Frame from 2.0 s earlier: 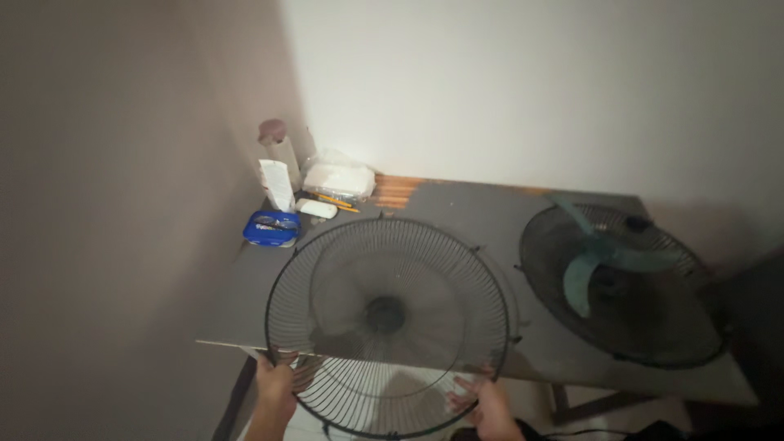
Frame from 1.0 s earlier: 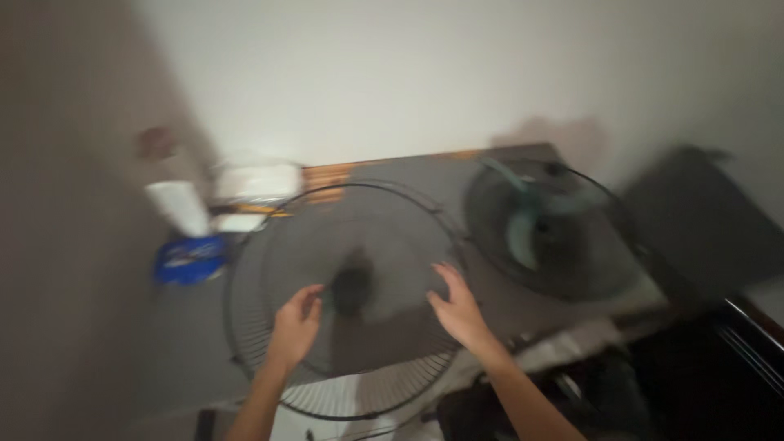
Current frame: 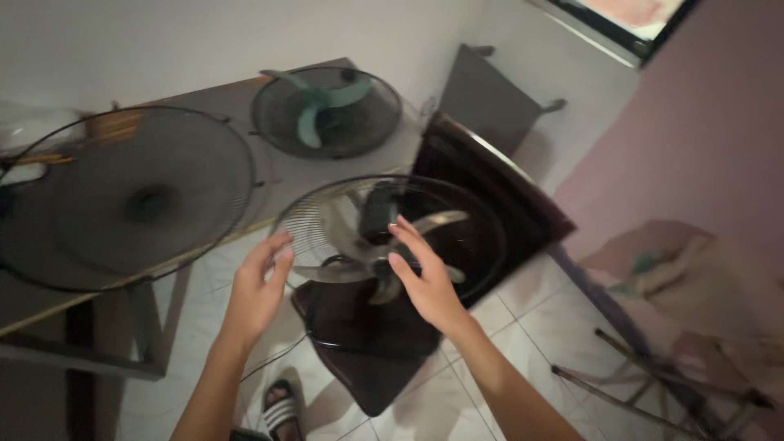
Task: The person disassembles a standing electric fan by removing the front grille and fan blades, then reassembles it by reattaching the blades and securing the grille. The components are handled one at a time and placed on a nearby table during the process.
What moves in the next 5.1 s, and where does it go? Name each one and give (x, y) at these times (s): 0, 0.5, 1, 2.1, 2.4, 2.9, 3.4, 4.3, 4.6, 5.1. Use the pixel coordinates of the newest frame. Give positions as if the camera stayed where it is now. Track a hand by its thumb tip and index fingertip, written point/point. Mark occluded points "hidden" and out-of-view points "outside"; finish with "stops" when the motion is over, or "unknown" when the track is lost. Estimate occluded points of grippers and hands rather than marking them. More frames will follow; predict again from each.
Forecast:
left hand: (289, 256)/(290, 239) (355, 308)/(348, 291) (324, 336)/(318, 314) (345, 339)/(339, 317) (330, 330)/(323, 305) (365, 310)/(347, 265) (332, 295)/(314, 255) (350, 305)/(345, 272) (361, 313)/(359, 280) (356, 306)/(355, 277)
right hand: (391, 259)/(390, 228) (458, 300)/(470, 258) (350, 368)/(326, 326) (422, 342)/(426, 302) (457, 312)/(463, 283) (402, 299)/(411, 252) (455, 284)/(465, 251) (426, 298)/(434, 266) (409, 306)/(418, 272) (414, 304)/(422, 275)

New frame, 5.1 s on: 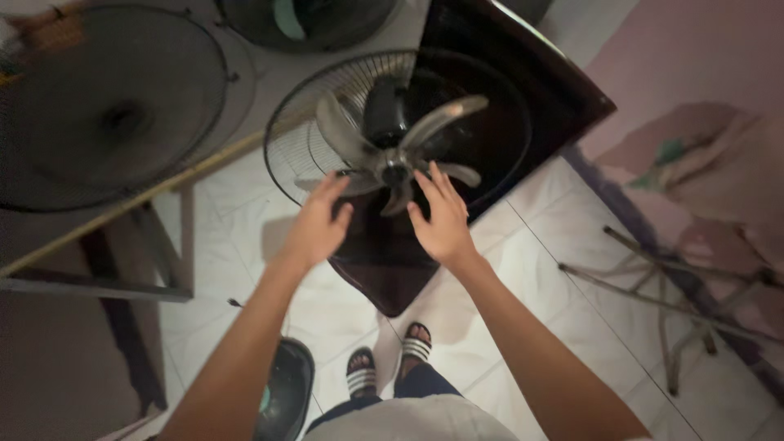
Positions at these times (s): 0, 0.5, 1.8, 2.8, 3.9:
left hand: (348, 210)/(345, 181) (360, 190)/(356, 164) (358, 157)/(361, 137) (364, 164)/(365, 148) (373, 161)/(372, 156)
right hand: (411, 206)/(419, 174) (402, 179)/(404, 150) (384, 181)/(376, 192) (379, 184)/(377, 190) (386, 172)/(404, 182)

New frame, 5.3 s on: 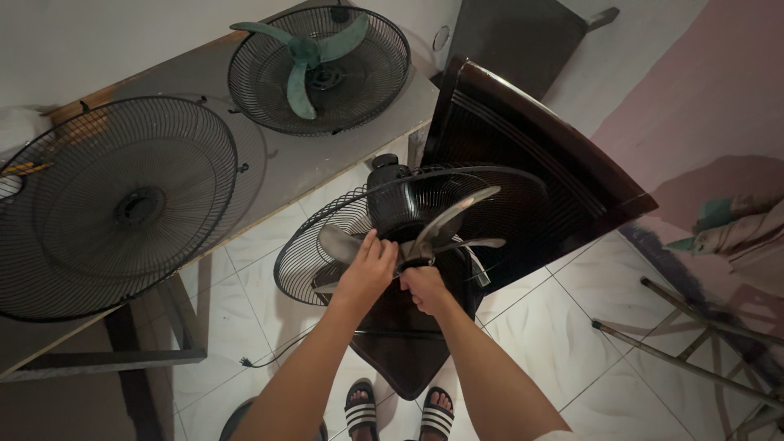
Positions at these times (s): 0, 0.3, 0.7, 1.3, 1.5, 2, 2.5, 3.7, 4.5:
left hand: (383, 263)/(392, 241) (378, 267)/(388, 241) (366, 279)/(375, 249) (392, 294)/(400, 270) (388, 275)/(393, 242) (386, 293)/(384, 271) (379, 288)/(389, 246) (388, 244)/(383, 241) (385, 245)/(382, 240)
right hand: (405, 281)/(409, 283) (401, 284)/(408, 283) (397, 285)/(404, 284) (398, 268)/(402, 284) (400, 267)/(407, 279) (400, 269)/(401, 282) (399, 269)/(399, 284) (408, 270)/(406, 271) (417, 265)/(417, 271)

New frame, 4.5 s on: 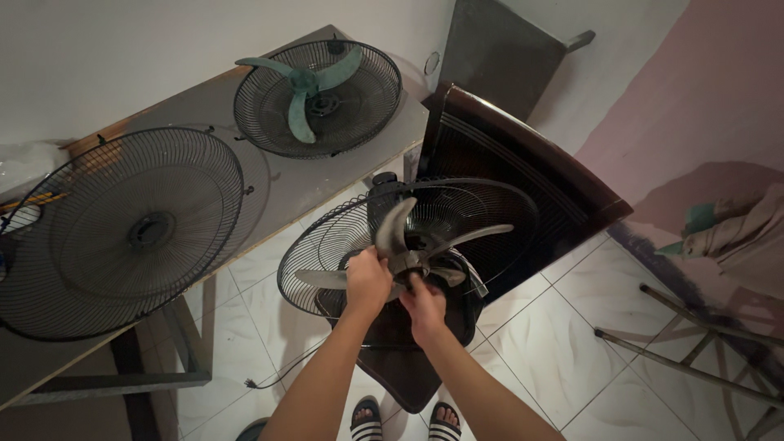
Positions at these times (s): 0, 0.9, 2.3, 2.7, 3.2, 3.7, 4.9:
right hand: (416, 278)/(417, 284) (405, 278)/(399, 279) (412, 274)/(407, 278) (423, 279)/(410, 280) (416, 277)/(408, 280) (421, 279)/(409, 284) (411, 274)/(405, 278)

